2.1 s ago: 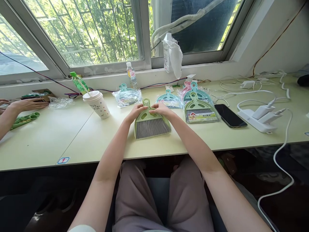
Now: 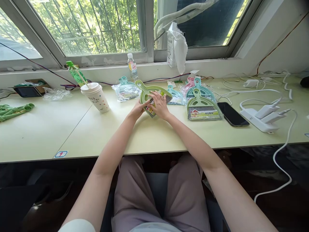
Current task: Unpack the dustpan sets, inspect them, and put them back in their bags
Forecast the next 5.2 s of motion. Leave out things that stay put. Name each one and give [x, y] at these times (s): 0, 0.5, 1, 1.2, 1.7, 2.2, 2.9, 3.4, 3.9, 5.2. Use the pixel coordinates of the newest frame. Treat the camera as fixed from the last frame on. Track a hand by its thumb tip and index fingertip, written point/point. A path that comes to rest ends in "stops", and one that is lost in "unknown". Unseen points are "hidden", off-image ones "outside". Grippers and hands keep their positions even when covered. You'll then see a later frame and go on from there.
colorful paper label: [153, 109] [160, 111] [161, 105] [162, 103] [162, 104] [159, 107] [160, 106] [155, 98] [155, 99] [160, 96]
left hand: [151, 101]/[149, 97] [150, 105]/[148, 96] [148, 103]/[142, 92] [147, 102]/[141, 93] [153, 104]/[152, 98] [152, 102]/[151, 97] [155, 108]/[153, 98] [150, 104]/[145, 93] [147, 102]/[145, 93] [138, 104]/[135, 98]
right hand: [149, 103]/[147, 96] [157, 101]/[153, 89] unknown

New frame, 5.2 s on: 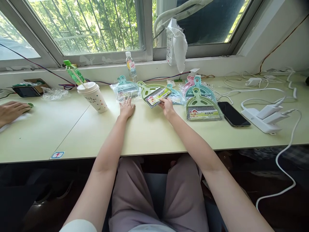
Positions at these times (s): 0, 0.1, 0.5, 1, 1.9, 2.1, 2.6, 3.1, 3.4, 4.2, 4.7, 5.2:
green dustpan and brush set: [154, 93] [153, 94] [150, 97] [153, 97] [153, 96] [151, 97] [148, 102] [151, 96] [151, 95] [149, 94] [149, 92] [146, 92]
colorful paper label: [158, 96] [158, 96] [155, 99] [158, 98] [158, 97] [155, 98] [153, 102] [156, 98] [156, 97] [155, 96] stops
clear plastic bag: [126, 93] [126, 94] [123, 101] [125, 102] [124, 105] [121, 105] [119, 95] [125, 90] [130, 86] [142, 81] [146, 83] [145, 86]
left hand: [137, 104]/[134, 97] [135, 105]/[134, 99] [137, 104]/[131, 98] [124, 104]/[129, 103] [136, 106]/[138, 101] [131, 109]/[137, 105] [125, 102]/[130, 94] [131, 102]/[138, 95] [132, 102]/[137, 91] [131, 90]/[121, 86] [141, 94]/[144, 95] [142, 95]/[143, 93]
right hand: [160, 99]/[161, 96] [160, 100]/[161, 96] [158, 101]/[158, 97] [160, 100]/[160, 97] [160, 100]/[160, 96] [158, 100]/[158, 96] [156, 104]/[155, 100] [159, 100]/[159, 97] [159, 100]/[159, 96] [157, 99]/[157, 96] [156, 98]/[158, 95] [153, 98]/[156, 95]

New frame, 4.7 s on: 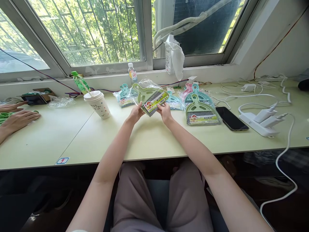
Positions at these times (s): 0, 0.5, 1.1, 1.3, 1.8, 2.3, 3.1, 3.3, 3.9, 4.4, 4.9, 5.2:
green dustpan and brush set: [150, 99] [148, 99] [150, 97] [152, 96] [149, 97] [151, 95] [151, 96] [151, 96] [145, 99] [144, 102] [141, 106] [144, 107]
colorful paper label: [156, 101] [154, 101] [156, 100] [158, 101] [156, 101] [157, 99] [157, 100] [157, 100] [148, 105] [145, 106] [141, 108] [146, 109]
clear plastic bag: [148, 92] [147, 94] [150, 94] [152, 94] [149, 94] [151, 93] [151, 95] [151, 95] [145, 99] [144, 102] [141, 106] [144, 107]
left hand: [143, 101]/[146, 101] [144, 102]/[144, 100] [148, 103]/[148, 102] [153, 106]/[152, 103] [149, 102]/[147, 100] [152, 103]/[149, 100] [151, 104]/[147, 101] [152, 104]/[148, 102] [143, 106]/[142, 103] [137, 107]/[138, 105] [132, 104]/[137, 105] [138, 111]/[139, 107]
right hand: [157, 104]/[159, 102] [155, 105]/[157, 102] [155, 104]/[158, 101] [157, 103]/[160, 99] [155, 103]/[158, 100] [156, 102]/[159, 99] [156, 103]/[159, 101] [156, 103]/[159, 101] [168, 101]/[164, 101] [161, 100]/[158, 94] [155, 104]/[153, 105] [157, 102]/[155, 104]

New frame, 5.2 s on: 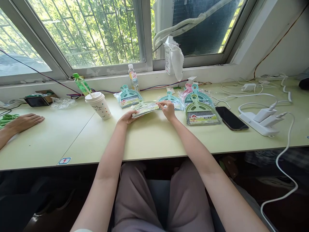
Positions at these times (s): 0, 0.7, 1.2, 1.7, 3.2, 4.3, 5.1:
green dustpan and brush set: [144, 108] [146, 103] [152, 97] [150, 98] [153, 103] [151, 106] [179, 80]
colorful paper label: [146, 110] [148, 109] [151, 102] [150, 104] [152, 106] [152, 109] [176, 87]
clear plastic bag: [144, 108] [146, 103] [152, 97] [150, 98] [153, 103] [151, 106] [179, 80]
left hand: [139, 112]/[140, 108] [143, 113]/[140, 102] [141, 103]/[139, 96] [140, 103]/[140, 105] [145, 108]/[142, 110] [145, 109]/[139, 107] [159, 112]/[159, 107]
right hand: [157, 102]/[156, 105] [159, 104]/[160, 98] [164, 105]/[165, 101] [160, 104]/[163, 102] [159, 102]/[167, 100] [159, 109]/[163, 101] [183, 92]/[184, 87]

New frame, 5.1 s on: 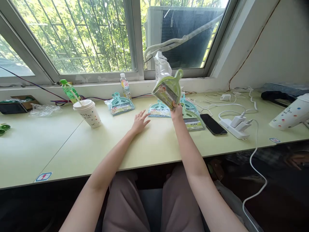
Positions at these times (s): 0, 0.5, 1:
green dustpan and brush set: [168, 90] [154, 102] [155, 108]
colorful paper label: [166, 96] [153, 108] [154, 112]
clear plastic bag: [168, 90] [154, 102] [155, 108]
left hand: [151, 119]/[151, 115] [146, 115]/[148, 114] [144, 116]/[142, 115]
right hand: [172, 101]/[173, 97] [162, 108]/[163, 105] [163, 111]/[166, 106]

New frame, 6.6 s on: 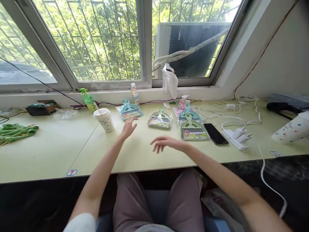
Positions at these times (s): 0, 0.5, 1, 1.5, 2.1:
bagged teal dustpan set: [130, 111] [130, 111] [129, 113] [134, 112] [142, 112]
left hand: [137, 124]/[139, 120] [130, 121]/[130, 117] [125, 121]/[120, 118] [129, 115]/[126, 115] [140, 121]/[140, 117]
right hand: [155, 143]/[152, 146] [145, 136]/[140, 136] [144, 132]/[139, 132] [143, 131]/[139, 132] [148, 122]/[146, 125]

